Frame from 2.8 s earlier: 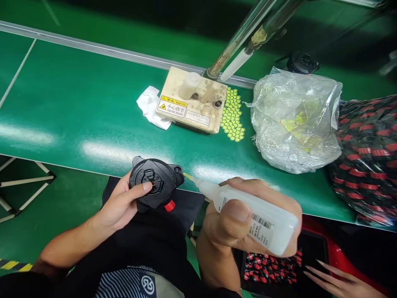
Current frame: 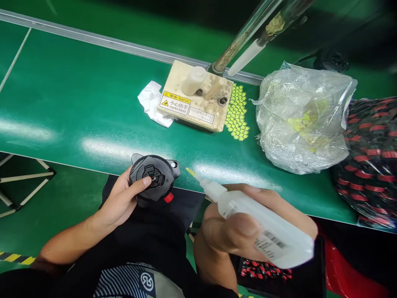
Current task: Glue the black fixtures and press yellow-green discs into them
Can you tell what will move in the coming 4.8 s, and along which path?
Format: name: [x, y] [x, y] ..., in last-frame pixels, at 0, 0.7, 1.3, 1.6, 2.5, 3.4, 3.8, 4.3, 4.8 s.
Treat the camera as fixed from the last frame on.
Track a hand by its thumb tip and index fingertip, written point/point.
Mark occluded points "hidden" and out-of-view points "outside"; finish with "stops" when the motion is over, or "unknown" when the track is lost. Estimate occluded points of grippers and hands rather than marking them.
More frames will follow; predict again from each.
black round fixture with red knob: [153, 177] [159, 145] [160, 145] [160, 145] [158, 146] [154, 144] [157, 95] [209, 58] [205, 63]
white glue bottle with yellow tip: hidden [266, 168] [274, 171] stops
left hand: [154, 174]/[154, 167] [159, 144]/[139, 145] [158, 124]/[162, 120] [160, 128]/[163, 124] [161, 127]/[162, 128] [151, 125]/[152, 115] [166, 102]/[160, 74] [218, 57]/[218, 37] [210, 75]/[215, 44]

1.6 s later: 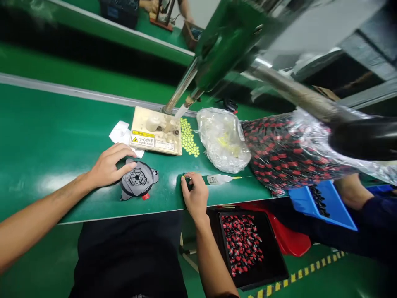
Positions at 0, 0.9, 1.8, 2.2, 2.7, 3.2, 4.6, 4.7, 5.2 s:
black round fixture with red knob: [138, 180] [136, 181] [132, 179] [129, 142] [160, 113] [158, 116] stops
steel press lever with black knob: [338, 123] [338, 123] [338, 123] [338, 123] [338, 123] [338, 123] [251, 126] [236, 124] [235, 125]
left hand: [135, 165]/[137, 160] [136, 164]/[137, 163] [127, 164]/[126, 153] [137, 147]/[128, 126] [165, 114]/[162, 101] [163, 124]/[162, 104] stops
right hand: [183, 177]/[182, 177] [155, 175]/[152, 176] [150, 180]/[149, 186] [175, 175]/[162, 180] [167, 176]/[156, 182] outside [264, 142]/[236, 158] [248, 144]/[224, 158] [239, 145]/[218, 159]

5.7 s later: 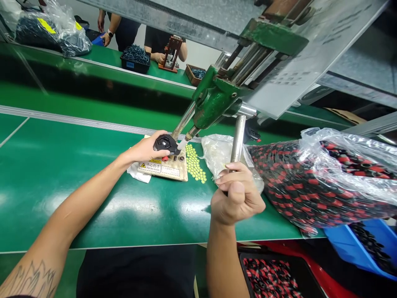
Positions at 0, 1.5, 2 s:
steel press lever with black knob: [236, 157] [248, 156] [255, 154]
right hand: [242, 181]/[224, 191] [257, 182]/[235, 195] [284, 181]/[257, 194]

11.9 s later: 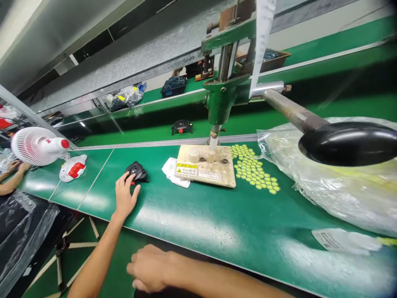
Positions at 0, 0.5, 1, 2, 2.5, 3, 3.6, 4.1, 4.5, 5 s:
black round fixture with red knob: [136, 173] [174, 201] [177, 207] stops
white glue bottle with yellow tip: [345, 242] [345, 242] [245, 218] [207, 165] [212, 170] [199, 183] [191, 183] [187, 181] [186, 181] [180, 179]
left hand: [137, 183]/[135, 174] [176, 202]/[175, 197] [179, 197]/[184, 198] [185, 196]/[186, 197] [184, 199]/[188, 198] stops
right hand: [137, 283]/[141, 273] [293, 238]/[389, 254] [230, 219]/[238, 214] [214, 158]/[210, 165] [219, 157]/[215, 169] [201, 187]/[203, 183] [195, 191]/[197, 185] stops

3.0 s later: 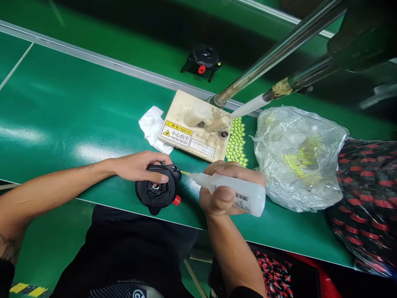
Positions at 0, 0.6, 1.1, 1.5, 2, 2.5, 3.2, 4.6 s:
black round fixture with red knob: [158, 186] [158, 186] [158, 186] [158, 186] [158, 186] [158, 185] [155, 189] [149, 185]
white glue bottle with yellow tip: [234, 192] [231, 198] [233, 199] [232, 200] [226, 201] [215, 195] [196, 184] [283, 217]
left hand: [170, 183]/[169, 176] [170, 182]/[169, 176] [170, 182]/[169, 176] [171, 182]/[169, 176] [171, 181]/[169, 175] [173, 180]/[169, 175] [167, 181]/[164, 178] [161, 184]/[161, 170]
right hand: [223, 188]/[217, 174] [210, 193]/[210, 178] [208, 193]/[211, 178] [206, 193]/[208, 178] [207, 194]/[208, 179] [192, 188]/[198, 177] [192, 182]/[195, 176] [255, 203]/[262, 198]

